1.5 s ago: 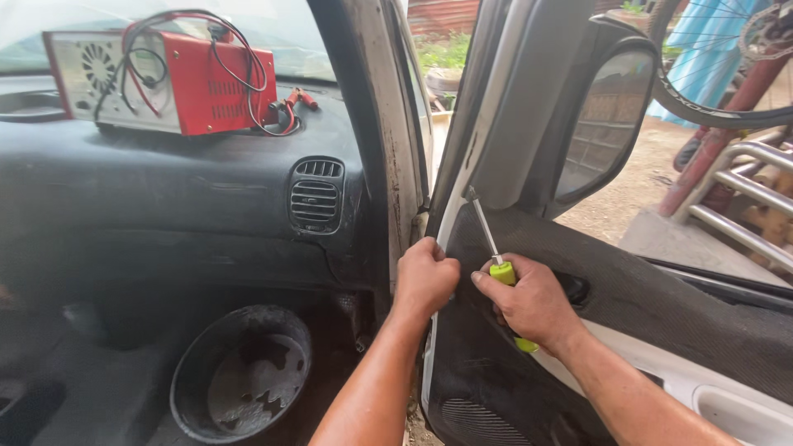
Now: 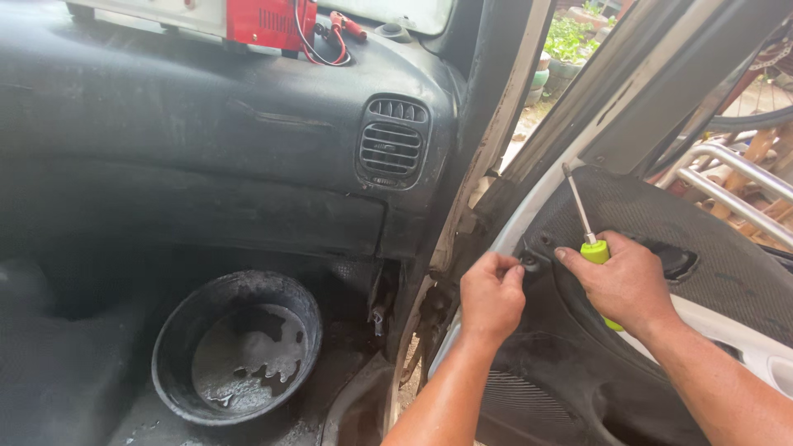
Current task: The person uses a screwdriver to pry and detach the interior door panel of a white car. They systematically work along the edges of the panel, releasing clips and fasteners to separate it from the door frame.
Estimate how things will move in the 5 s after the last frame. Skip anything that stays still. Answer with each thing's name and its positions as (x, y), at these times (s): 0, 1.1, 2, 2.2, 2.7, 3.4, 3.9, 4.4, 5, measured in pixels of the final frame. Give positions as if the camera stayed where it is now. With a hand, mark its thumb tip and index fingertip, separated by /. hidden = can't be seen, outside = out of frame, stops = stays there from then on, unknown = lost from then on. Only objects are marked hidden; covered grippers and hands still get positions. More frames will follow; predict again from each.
screwdriver with lime-green handle: (593, 248) (579, 252) (662, 174) (655, 177) (643, 185) (647, 167) (646, 169) (651, 170) (654, 170)
car door with dark interior panel: (663, 285) (656, 290) (689, 281) (687, 276) (671, 285) (657, 277) stops
left hand: (519, 263)/(518, 262) (522, 262)/(518, 263) (530, 175)/(530, 180) (527, 178)/(525, 185) (518, 192)/(516, 198) (510, 258)/(506, 256) (518, 254)/(512, 256) stops
right hand: (561, 251)/(587, 260) (553, 260)/(578, 263) (633, 193)/(661, 187) (626, 198)/(653, 193) (614, 204)/(636, 179) (621, 196)/(645, 199) stops

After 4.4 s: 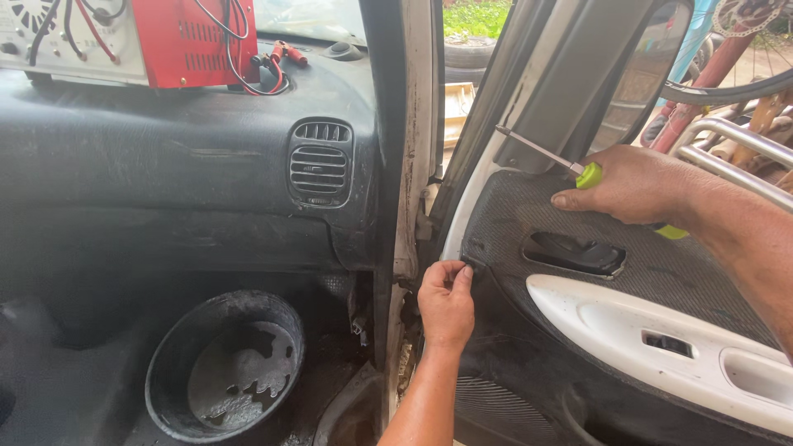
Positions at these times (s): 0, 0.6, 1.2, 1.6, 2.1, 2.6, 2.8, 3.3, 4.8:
screwdriver with lime-green handle: (589, 175) (591, 175) (582, 179) (580, 175) (540, 173) (456, 259) (460, 279) (438, 295) (434, 306)
car door with dark interior panel: (605, 280) (606, 280) (605, 283) (612, 287) (621, 283) (617, 278) (609, 274) (610, 272) (596, 272)
left hand: (468, 270)/(465, 267) (470, 267)/(468, 268) (495, 227)/(488, 221) (615, 160)/(584, 188) (519, 148)/(529, 163) (467, 203)/(471, 213) (468, 222)/(470, 234) (446, 290)/(438, 277) (445, 323)/(444, 305)
right hand: (559, 204)/(587, 199) (561, 202)/(588, 199) (557, 204)/(588, 200) (571, 207)/(584, 204) (566, 230)/(571, 215) (506, 274)/(565, 155) (501, 270)/(555, 151) (502, 263)/(549, 149) (493, 257)/(535, 157)

